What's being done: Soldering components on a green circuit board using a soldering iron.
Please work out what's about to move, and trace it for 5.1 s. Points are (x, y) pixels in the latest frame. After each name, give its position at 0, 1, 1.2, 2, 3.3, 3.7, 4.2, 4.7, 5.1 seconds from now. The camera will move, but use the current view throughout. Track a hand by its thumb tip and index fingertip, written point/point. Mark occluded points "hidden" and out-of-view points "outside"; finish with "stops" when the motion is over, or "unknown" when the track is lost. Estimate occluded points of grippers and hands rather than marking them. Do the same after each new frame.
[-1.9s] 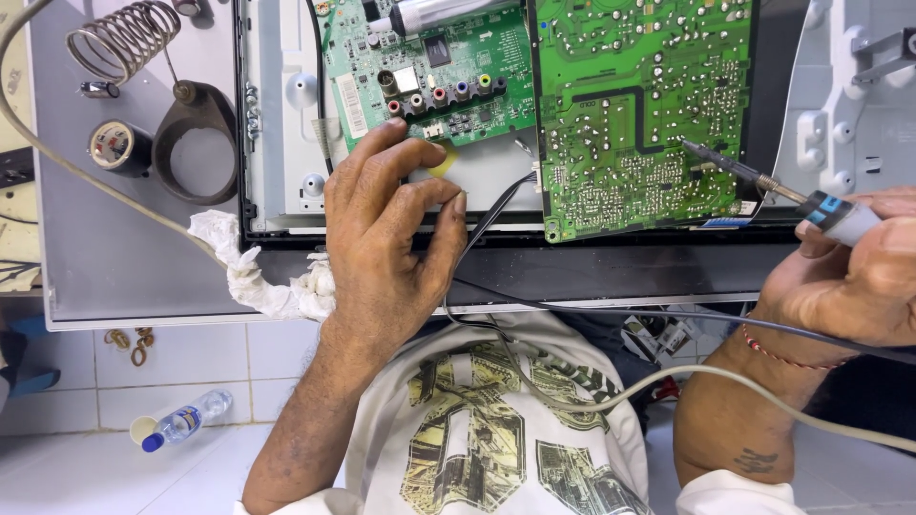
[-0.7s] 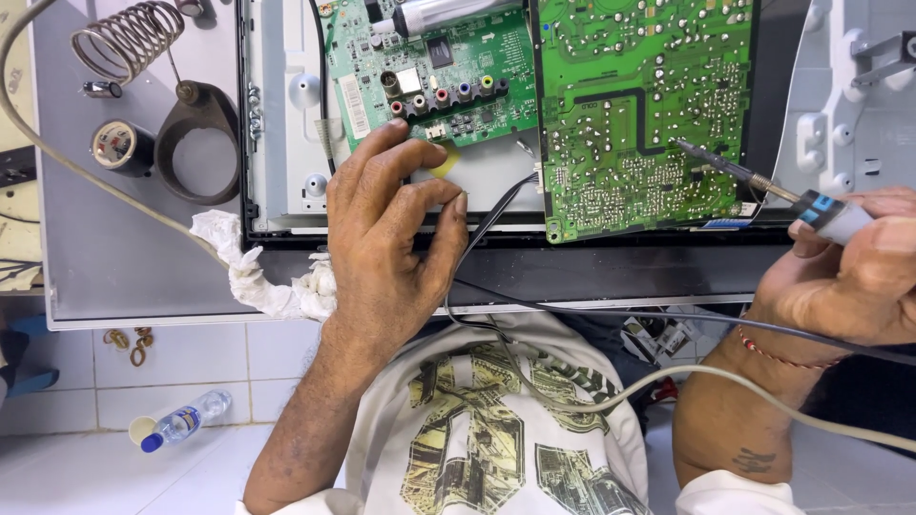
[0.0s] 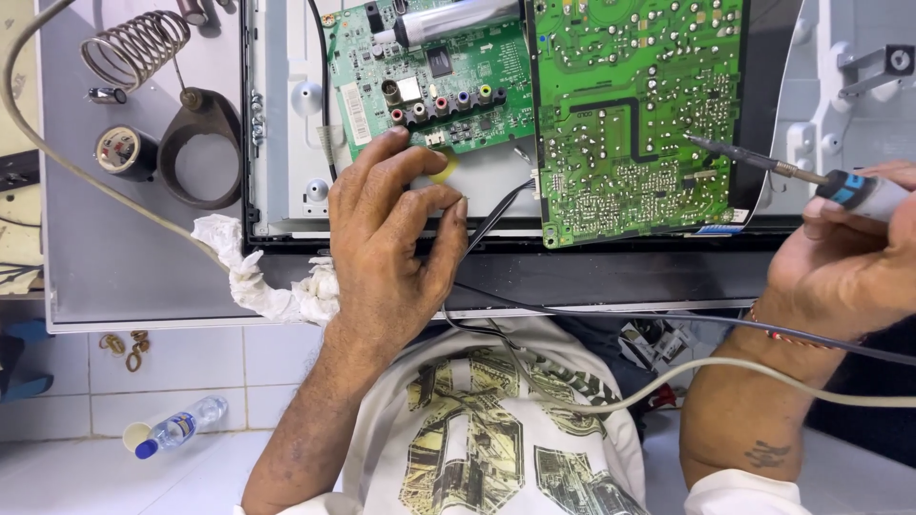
soldering iron with grey handle and blue collar: (842, 187) (811, 187) (810, 188) (847, 215) (803, 218) (829, 196) (823, 189) (848, 190) (834, 194)
left hand: (458, 200)/(454, 202) (456, 199)/(449, 201) (455, 198)/(448, 201) (455, 200)/(450, 202) (468, 195)/(464, 198) (477, 196)/(474, 199) (478, 197)/(475, 200) (466, 199)/(462, 203) (461, 203)/(457, 208)
right hand: (907, 202)/(874, 188) (884, 199)/(862, 185) (881, 199)/(856, 188) (900, 231)/(871, 226) (875, 230)/(864, 239) (892, 213)/(863, 218) (883, 204)/(861, 203) (912, 226)/(864, 202) (886, 214)/(854, 217)

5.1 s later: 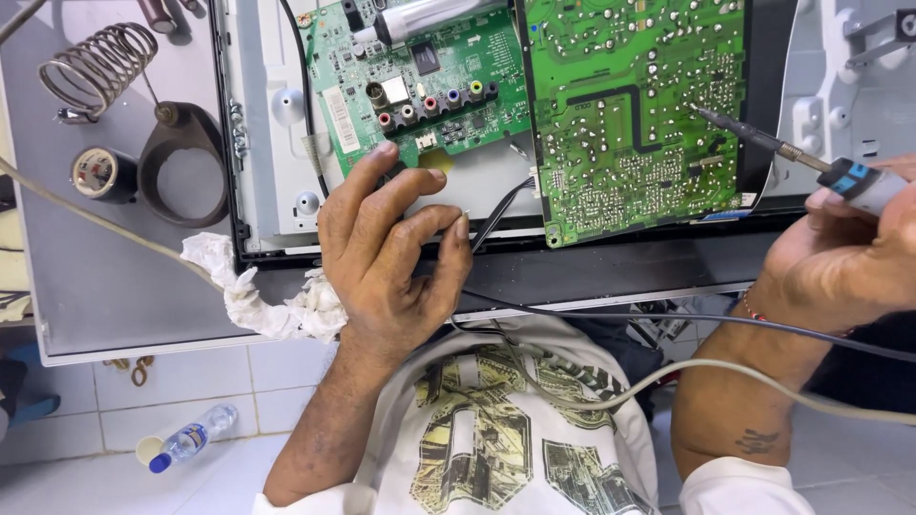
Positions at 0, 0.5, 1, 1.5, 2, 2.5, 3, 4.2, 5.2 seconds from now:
soldering iron with grey handle and blue collar: (843, 176) (835, 175) (839, 179) (829, 181) (827, 179) (828, 180) (830, 176) (815, 184) (820, 191)
right hand: (899, 196)/(865, 199) (906, 189)/(855, 215) (909, 194)/(855, 222) (903, 196)/(868, 223) (903, 191)/(873, 216) (907, 188)/(877, 218) (912, 185)/(872, 219) (902, 195)/(899, 196) (903, 204)/(903, 201)

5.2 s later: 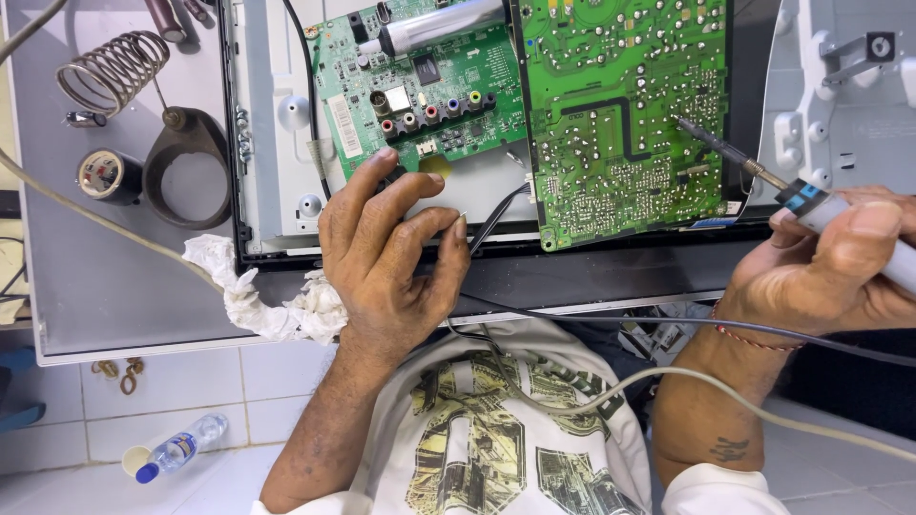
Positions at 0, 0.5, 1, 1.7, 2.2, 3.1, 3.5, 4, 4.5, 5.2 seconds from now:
soldering iron with grey handle and blue collar: (800, 197) (823, 189) (824, 176) (838, 169) (833, 161) (826, 157) (826, 157) (829, 159) (834, 155) (830, 147)
right hand: (875, 210)/(876, 207) (888, 209)/(850, 248) (897, 188)/(858, 222) (905, 185)/(873, 215) (887, 175)/(867, 202) (893, 167)/(862, 197) (884, 174)/(863, 194) (893, 164)/(863, 196) (894, 161)/(870, 190) (890, 159)/(870, 181)

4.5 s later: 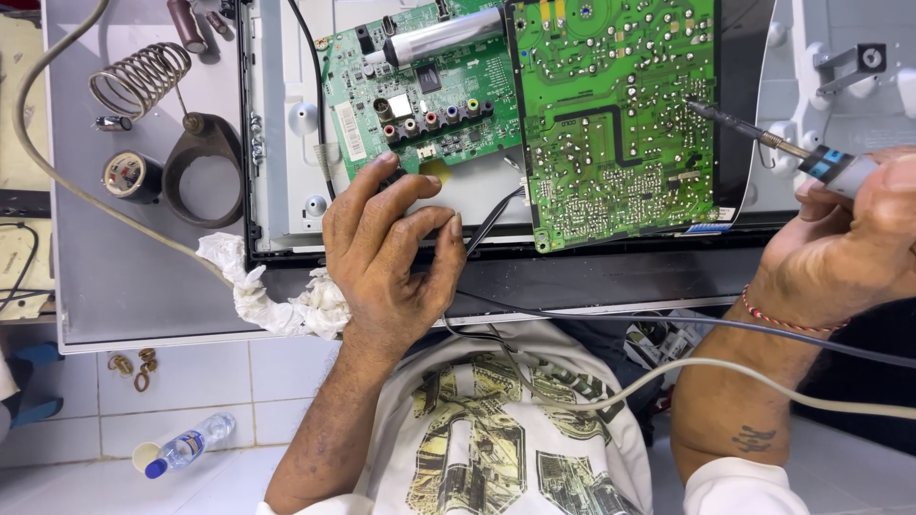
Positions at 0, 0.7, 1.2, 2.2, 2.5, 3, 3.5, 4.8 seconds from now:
soldering iron with grey handle and blue collar: (823, 163) (819, 155) (813, 150) (832, 146) (826, 152) (817, 150) (823, 140) (824, 140)
right hand: (881, 169)/(859, 197) (877, 166)/(858, 188) (874, 162)/(853, 179) (897, 154)/(876, 179) (888, 163)/(862, 193) (896, 151)/(872, 173) (900, 142)/(871, 167) (903, 139)/(883, 159)

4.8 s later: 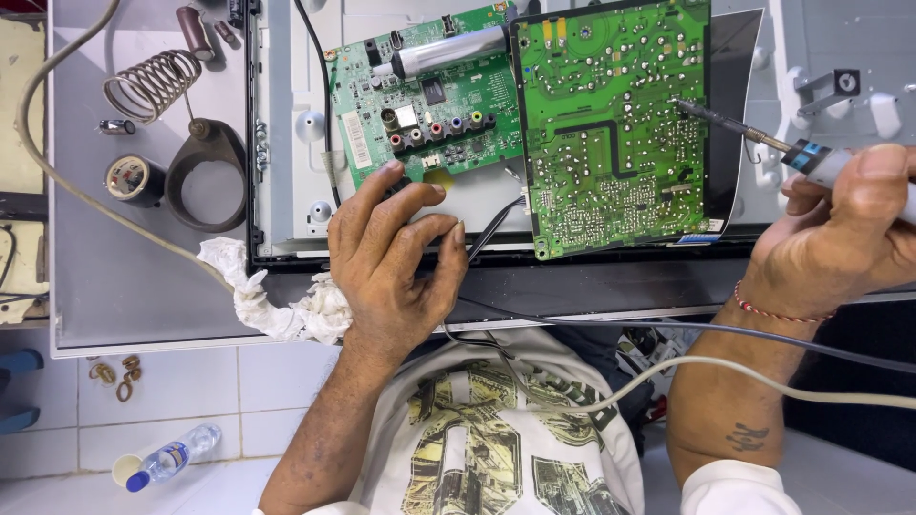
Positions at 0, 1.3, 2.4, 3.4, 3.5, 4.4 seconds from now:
soldering iron with grey handle and blue collar: (804, 156) (794, 176) (833, 179) (821, 188) (825, 190) (815, 192)
left hand: (455, 221)/(454, 227) (460, 225)/(454, 226) (429, 241)/(426, 241) (442, 234)/(440, 232) stops
right hand: (876, 156)/(858, 175) (830, 204)/(805, 202) (867, 209)/(833, 212) (852, 216)/(818, 216) (866, 214)/(821, 214) (856, 221)/(811, 219)

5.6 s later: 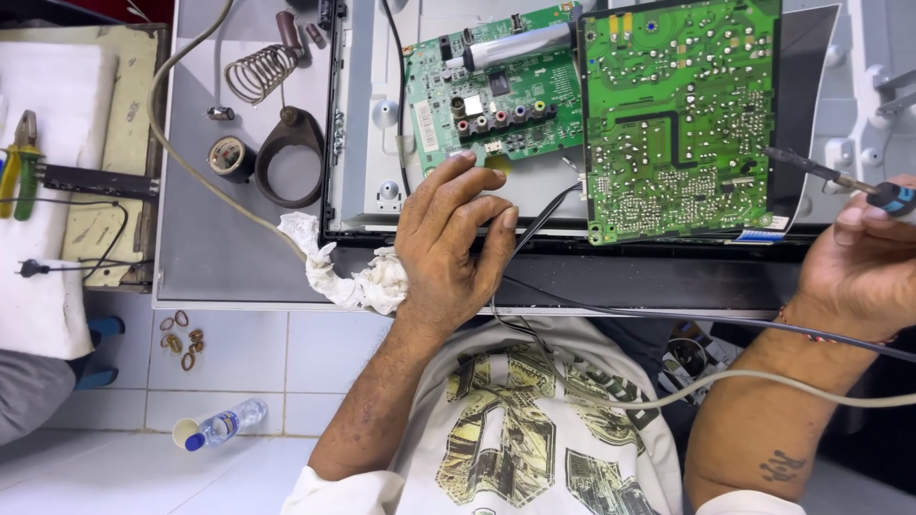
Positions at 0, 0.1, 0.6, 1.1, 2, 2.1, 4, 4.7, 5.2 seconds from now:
soldering iron with grey handle and blue collar: (887, 197) (890, 196) (894, 189) (881, 198) (883, 197) (885, 195) (846, 116) (833, 102) (819, 103)
left hand: (509, 208)/(507, 209) (510, 207)/(506, 209) (509, 208)/(507, 207) (522, 207)/(515, 207) (527, 203)/(526, 206) (535, 201)/(533, 205) (637, 61)/(634, 55) (633, 71)/(636, 72) (626, 69)/(626, 69)
right hand: outside/(877, 224) outside/(882, 224) outside/(882, 222) outside outside outside (891, 147)/(844, 144) (884, 133)/(833, 138) (872, 111)/(859, 101)

